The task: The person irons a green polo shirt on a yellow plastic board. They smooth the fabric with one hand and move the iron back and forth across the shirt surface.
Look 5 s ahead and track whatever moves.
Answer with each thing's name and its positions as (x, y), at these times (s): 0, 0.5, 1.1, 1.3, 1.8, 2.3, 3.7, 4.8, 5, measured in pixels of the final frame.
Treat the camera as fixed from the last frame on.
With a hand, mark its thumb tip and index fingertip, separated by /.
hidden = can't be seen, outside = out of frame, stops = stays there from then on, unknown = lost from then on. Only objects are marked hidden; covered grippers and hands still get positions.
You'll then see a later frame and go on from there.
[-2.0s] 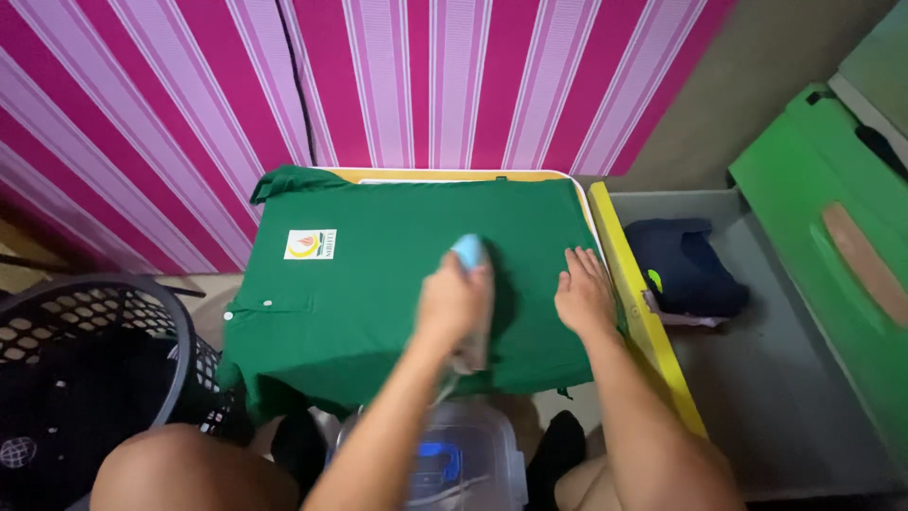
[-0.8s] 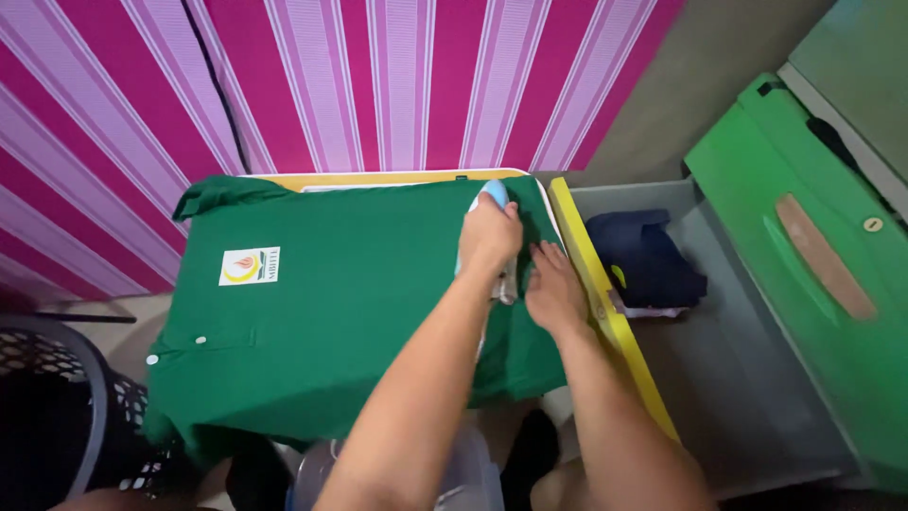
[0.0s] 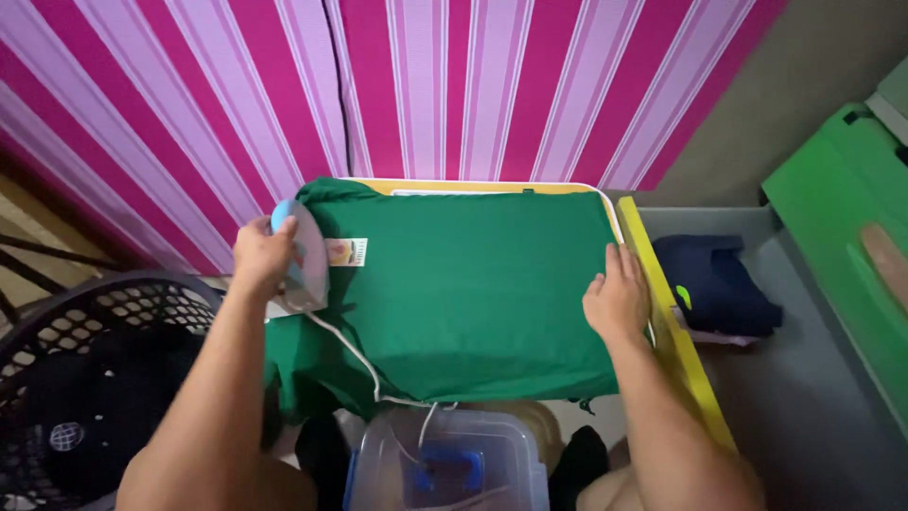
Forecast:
blue and white iron: (299, 257) (503, 443) (463, 466) (463, 466) (463, 466) (463, 466) (462, 446) (339, 267) (377, 269)
green polo shirt: (454, 294) (454, 294) (454, 294) (456, 286) (454, 266) (455, 245) (440, 257) stops
left hand: (293, 220)/(282, 224) (490, 458)/(480, 420) (433, 415)/(411, 379) (366, 300)/(351, 270) (375, 247)/(358, 214) (382, 205)/(365, 174) (355, 327)/(345, 283) (314, 228)/(322, 220) (346, 257)/(331, 232)
right hand: (599, 276)/(613, 244) (581, 286)/(592, 250) (569, 297)/(574, 265) (553, 295)/(562, 266) (542, 252)/(554, 224) (544, 208)/(555, 182) (460, 453)/(463, 444) (327, 245)/(327, 240) (370, 248)/(370, 243)

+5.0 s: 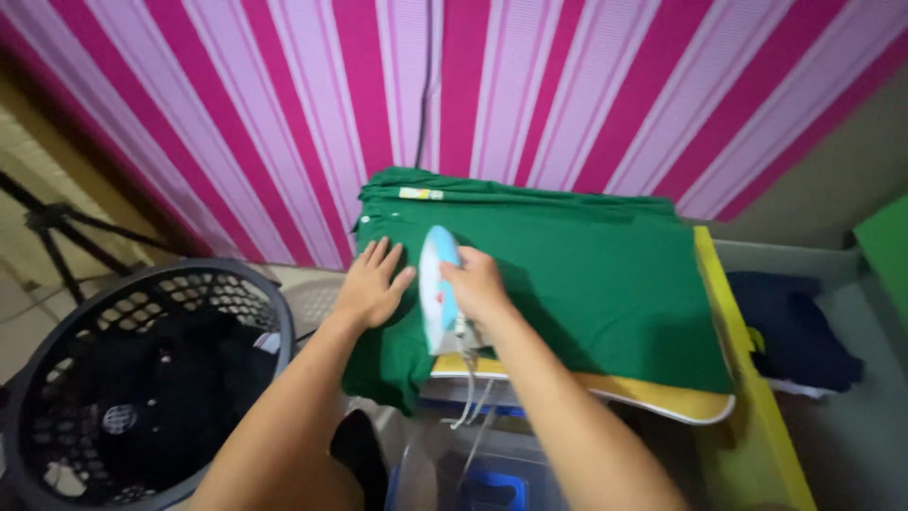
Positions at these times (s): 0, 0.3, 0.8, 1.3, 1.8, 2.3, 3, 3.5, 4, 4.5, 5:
blue and white iron: (444, 290) (566, 320) (701, 352) (620, 301) (495, 262) (700, 298) (434, 309) (558, 322) (737, 372) (514, 317) (584, 272)
left hand: (411, 272)/(396, 244) (415, 288)/(397, 246) (415, 291)/(398, 248) (426, 290)/(412, 248) (433, 282)/(415, 245) (434, 282)/(418, 245) (405, 260)/(404, 241) (433, 299)/(416, 258) (434, 302)/(420, 259) (433, 287)/(423, 250) (478, 319)/(458, 270)
right hand: (439, 268)/(437, 261) (575, 300)/(571, 288) (722, 337)/(714, 329) (625, 296)/(629, 264) (497, 246)/(498, 222) (715, 283)/(725, 257) (436, 285)/(443, 256) (569, 308)/(577, 276) (756, 366)/(769, 330) (525, 309)/(524, 267) (596, 258)/(598, 227)

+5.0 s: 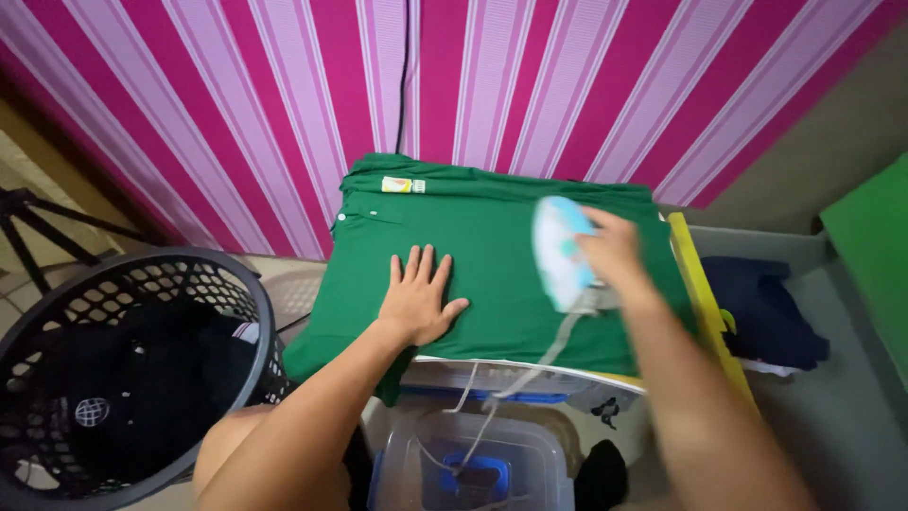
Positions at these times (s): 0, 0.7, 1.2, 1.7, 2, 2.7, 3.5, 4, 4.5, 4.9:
blue and white iron: (567, 254) (635, 281) (521, 303) (692, 337) (713, 327) (392, 268) (672, 285) (496, 265) (551, 249) (667, 276)
left hand: (465, 302)/(445, 254) (492, 320)/(484, 278) (491, 315)/(478, 269) (500, 338)/(481, 275) (427, 293)/(402, 244) (370, 234)/(361, 217) (403, 267)/(376, 229) (443, 305)/(428, 261) (450, 325)/(421, 269) (450, 327)/(421, 270)
right hand: (579, 240)/(580, 210) (644, 263)/(656, 233) (534, 288)/(539, 259) (712, 329)/(721, 298) (723, 312)/(739, 281) (391, 249)/(388, 220) (685, 276)/(686, 247) (507, 248)/(509, 217) (558, 228)/(562, 203) (681, 262)/(689, 236)

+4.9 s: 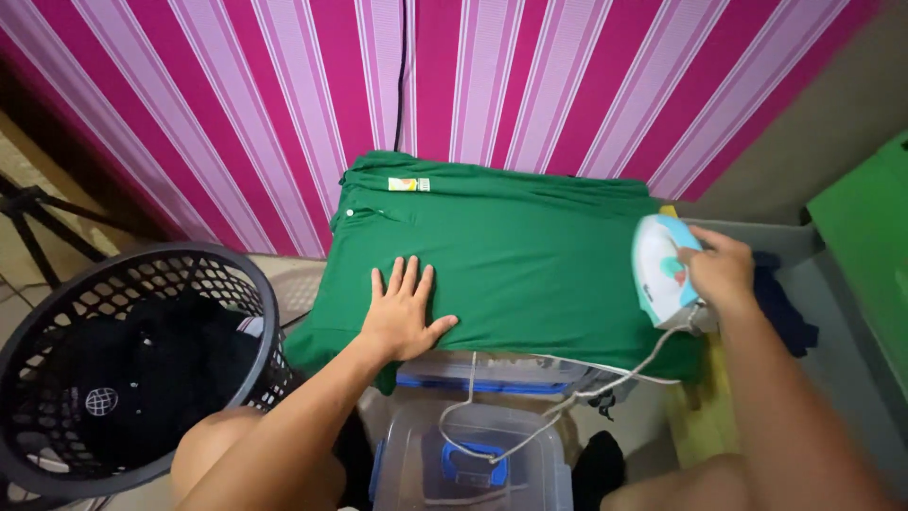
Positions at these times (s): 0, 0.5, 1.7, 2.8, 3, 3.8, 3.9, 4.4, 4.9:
blue and white iron: (667, 270) (485, 273) (650, 308) (685, 287) (632, 273) (652, 336) (684, 342) (618, 301) (422, 265)
left hand: (455, 320)/(426, 264) (420, 272)/(407, 241) (403, 270)/(387, 235) (434, 280)/(421, 243) (468, 305)/(461, 267) (479, 312)/(466, 268) (479, 311)/(466, 266) (408, 286)/(391, 248) (381, 237)/(373, 220)
right hand: (680, 255)/(687, 230) (491, 258)/(499, 227) (650, 286)/(660, 256) (698, 269)/(704, 242) (638, 249)/(647, 223) (673, 327)/(675, 296) (707, 333)/(713, 304) (624, 288)/(631, 256) (425, 246)/(425, 218)

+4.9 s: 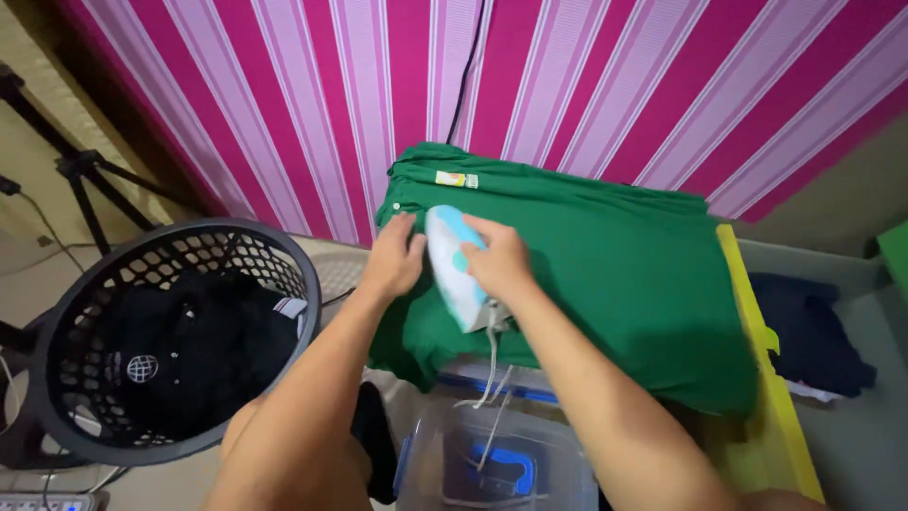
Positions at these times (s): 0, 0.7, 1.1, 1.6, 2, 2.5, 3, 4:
blue and white iron: (458, 267) (714, 303) (691, 298) (558, 309) (740, 362) (569, 286) (592, 261) (487, 283)
left hand: (417, 234)/(409, 215) (434, 273)/(414, 230) (459, 284)/(449, 241) (496, 307)/(488, 262) (502, 323)/(487, 269) (457, 259)/(447, 222) (451, 243)/(439, 205) (435, 273)/(424, 238)
right hand: (464, 248)/(465, 219) (732, 290)/(738, 263) (697, 278)/(711, 249) (571, 291)/(580, 263) (762, 351)/(774, 326) (584, 277)/(586, 238) (605, 244)/(611, 218) (495, 262)/(502, 233)

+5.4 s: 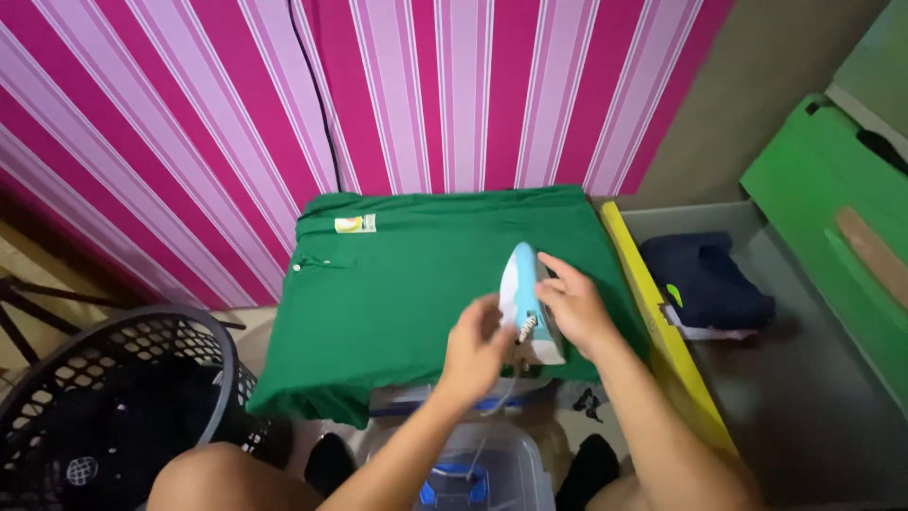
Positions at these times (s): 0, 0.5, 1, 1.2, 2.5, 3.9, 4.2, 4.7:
blue and white iron: (528, 304) (522, 300) (353, 329) (304, 337) (361, 338) (478, 271) (372, 269) (451, 271)
left hand: (511, 329)/(501, 302) (543, 287)/(516, 267) (350, 317)/(343, 300) (300, 322)/(293, 306) (358, 319)/(351, 301) (482, 247)/(467, 236) (370, 252)/(363, 240) (451, 244)/(437, 237)
right hand: (538, 290)/(539, 260) (573, 300)/(582, 271) (573, 305)/(587, 274) (571, 304)/(587, 274) (570, 304)/(582, 275) (572, 292)/(586, 264) (569, 291)/(584, 264) (580, 285)/(595, 260)

